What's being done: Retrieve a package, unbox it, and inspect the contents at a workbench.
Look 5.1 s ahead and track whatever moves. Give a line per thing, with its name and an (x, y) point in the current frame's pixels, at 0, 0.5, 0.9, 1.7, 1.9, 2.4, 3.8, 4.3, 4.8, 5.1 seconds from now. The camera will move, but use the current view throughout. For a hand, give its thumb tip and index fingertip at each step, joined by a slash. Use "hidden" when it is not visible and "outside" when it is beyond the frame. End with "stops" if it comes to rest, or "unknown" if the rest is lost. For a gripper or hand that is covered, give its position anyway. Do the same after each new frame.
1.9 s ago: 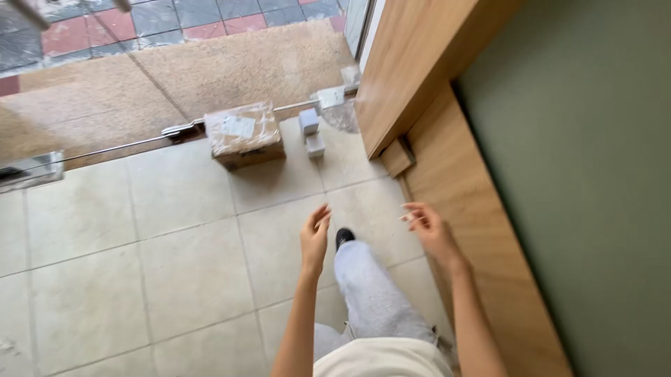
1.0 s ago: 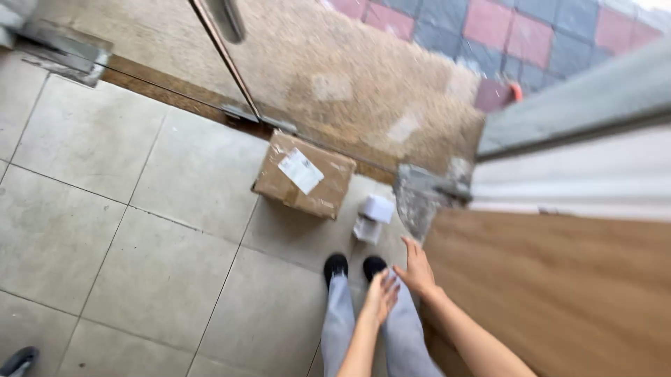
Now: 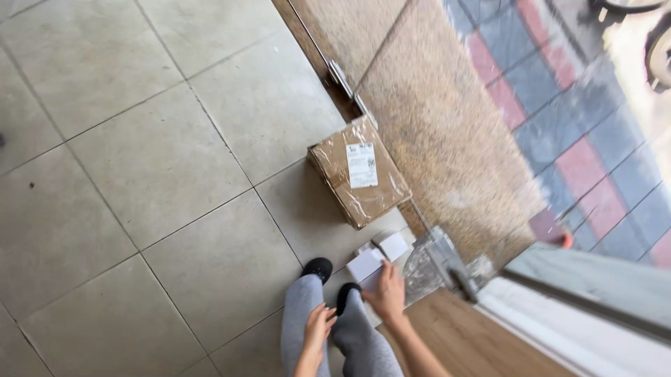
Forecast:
small white cardboard box: (366, 267) outside hidden outside outside hidden hidden hidden hidden hidden
left hand: (326, 307)/(327, 300) outside/(212, 363) outside outside outside outside unknown
right hand: (364, 294)/(383, 260) outside unknown

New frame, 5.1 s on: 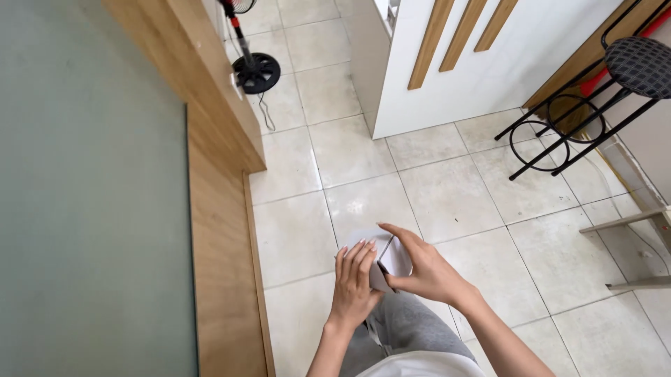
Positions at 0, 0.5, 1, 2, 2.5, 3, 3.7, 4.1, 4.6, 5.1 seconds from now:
small white cardboard box: (380, 259) (315, 77) outside outside outside outside outside outside outside outside
left hand: (386, 282)/(376, 250) (323, 124)/(309, 95) outside outside outside outside outside outside outside outside
right hand: (388, 276)/(380, 223) (350, 60)/(341, 66) outside outside outside outside outside outside outside outside

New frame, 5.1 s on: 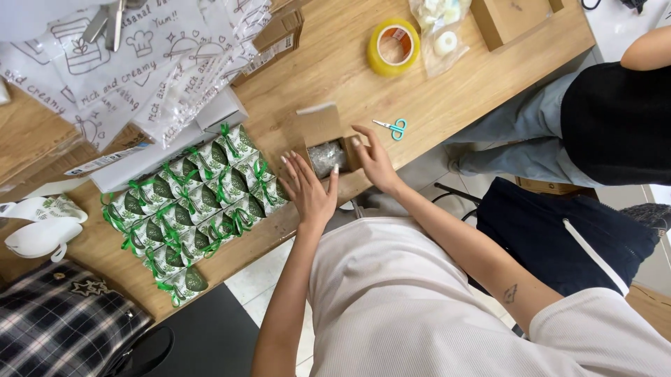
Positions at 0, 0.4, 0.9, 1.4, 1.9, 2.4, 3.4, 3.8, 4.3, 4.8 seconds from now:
small white cardboard box: (326, 157) (327, 157) (326, 155) (334, 154) (339, 157) (366, 146) (294, 111) stops
clear bubble wrap: (326, 158) (328, 158) (327, 155) (333, 157) (340, 160) (373, 146) (398, 106) (382, 111) (396, 83) (380, 94)
green and white favor box with ribbon: hidden hidden hidden hidden hidden (373, 147) (391, 110) (374, 117) (393, 89) (381, 100)
left hand: (335, 170)/(292, 152) (352, 180)/(302, 148) (347, 174)/(294, 142) (343, 175)/(312, 136) (341, 180)/(318, 141) (363, 178)/(322, 110) (321, 162)/(283, 153) (354, 118)/(345, 76) (338, 97)/(361, 69) (368, 110)/(360, 87)
right hand: (353, 144)/(353, 127) (348, 140)/(338, 133) (336, 157)/(339, 142) (350, 152)/(348, 139) (355, 163)/(355, 159) (392, 152)/(387, 145) (434, 106)/(431, 105) (422, 116)/(420, 117) (397, 120)/(424, 89) (400, 116)/(411, 105)

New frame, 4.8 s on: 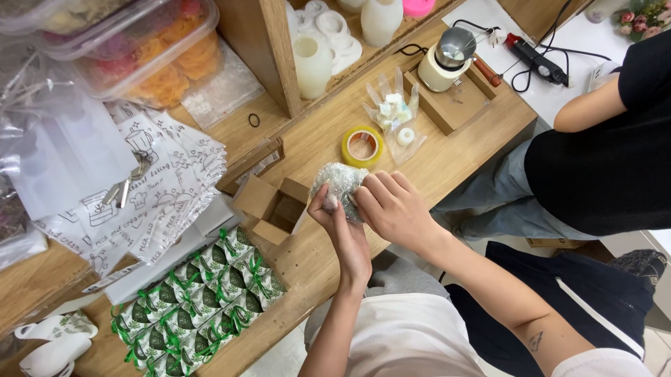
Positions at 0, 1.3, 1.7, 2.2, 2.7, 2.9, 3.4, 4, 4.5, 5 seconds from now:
clear bubble wrap: (340, 191) (372, 207) (378, 208) (367, 203) (362, 207) (366, 215) (363, 215) (357, 229) (350, 217) (328, 245)
green and white favor box with ribbon: (341, 195) (363, 209) (375, 209) (363, 201) (361, 206) (363, 212) (361, 213) (356, 236) (356, 220) (345, 252)
strip of clear tape: hidden (390, 156) hidden hidden hidden hidden hidden hidden (383, 187) hidden
left hand: (332, 204)/(326, 186) (372, 206)/(356, 188) (365, 219)/(349, 198) (393, 225)/(367, 220) (375, 225)/(371, 224) (367, 225)/(367, 230) (351, 218)/(359, 227) (318, 220)/(326, 228) (296, 238)/(300, 249) (319, 256)/(317, 252)
right hand: (358, 205)/(363, 196) (424, 156)/(404, 170) (383, 177)/(391, 191) (375, 188)/(382, 203) (374, 184)/(380, 200) (376, 186)/(381, 201) (380, 184)/(394, 202) (376, 201)/(377, 213) (393, 189)/(383, 190) (364, 218)/(363, 224)

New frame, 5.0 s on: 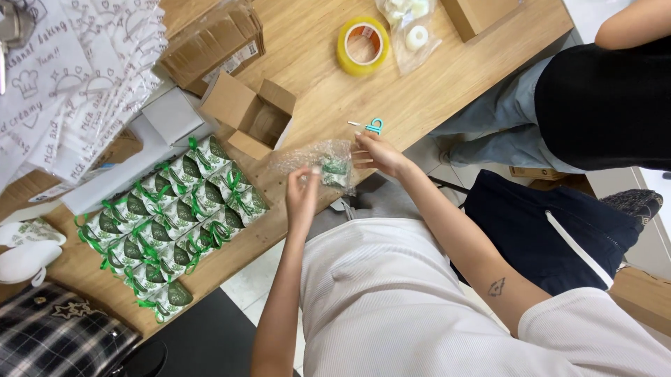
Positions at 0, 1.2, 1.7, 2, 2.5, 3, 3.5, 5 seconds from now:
clear bubble wrap: (317, 163) (310, 166) (335, 153) (345, 138) (358, 137) (356, 134) (360, 132) (366, 130)
green and white favor box with ribbon: (334, 172) (342, 167) (348, 168) (350, 163) (357, 160) (360, 157) (350, 152) (199, 278)
left hand: (306, 174)/(304, 169) (355, 162)/(344, 152) (342, 164)/(338, 166) (349, 178)/(342, 175) (356, 174)/(348, 159) (363, 160)/(354, 160) (339, 169)/(337, 168) (195, 289)/(190, 286)
right hand: (358, 135)/(356, 143) (355, 130)/(361, 144) (376, 117)/(374, 129) (387, 114)/(394, 122) (392, 110)/(398, 121) (391, 119)/(395, 130) (395, 117)/(397, 127) (386, 122)/(392, 129)

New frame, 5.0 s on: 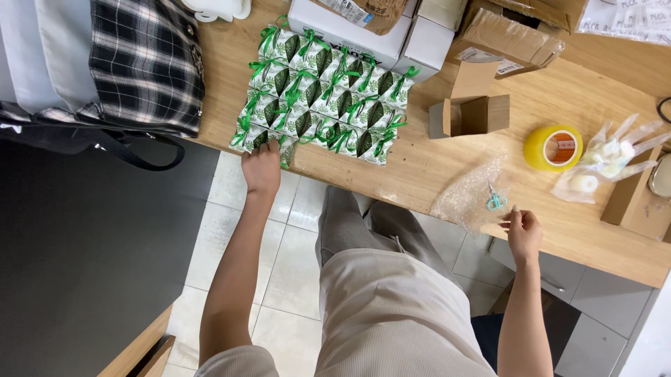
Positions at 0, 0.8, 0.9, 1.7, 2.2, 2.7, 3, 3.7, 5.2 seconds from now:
clear bubble wrap: (472, 195) (475, 199) (461, 179) (425, 172) (408, 219) (429, 208) stops
strip of clear tape: hidden (582, 198) (580, 203) (616, 260) (594, 221) (556, 184) (561, 178) (543, 178) (527, 178)
left hand: (270, 152)/(271, 147) (539, 235)/(527, 189) (554, 200)/(523, 177) (517, 200)/(524, 203) (456, 237)/(443, 229) (545, 185)/(539, 182) (550, 169)/(558, 179) (531, 181)/(529, 183) (513, 178)/(511, 166)
right hand: (515, 207)/(509, 216) (562, 211)/(548, 204) (557, 208)/(538, 210) (604, 260)/(595, 259) (584, 223)/(575, 218) (568, 188)/(565, 183) (566, 180)/(566, 176) (554, 185)/(550, 175) (534, 181)/(543, 174)

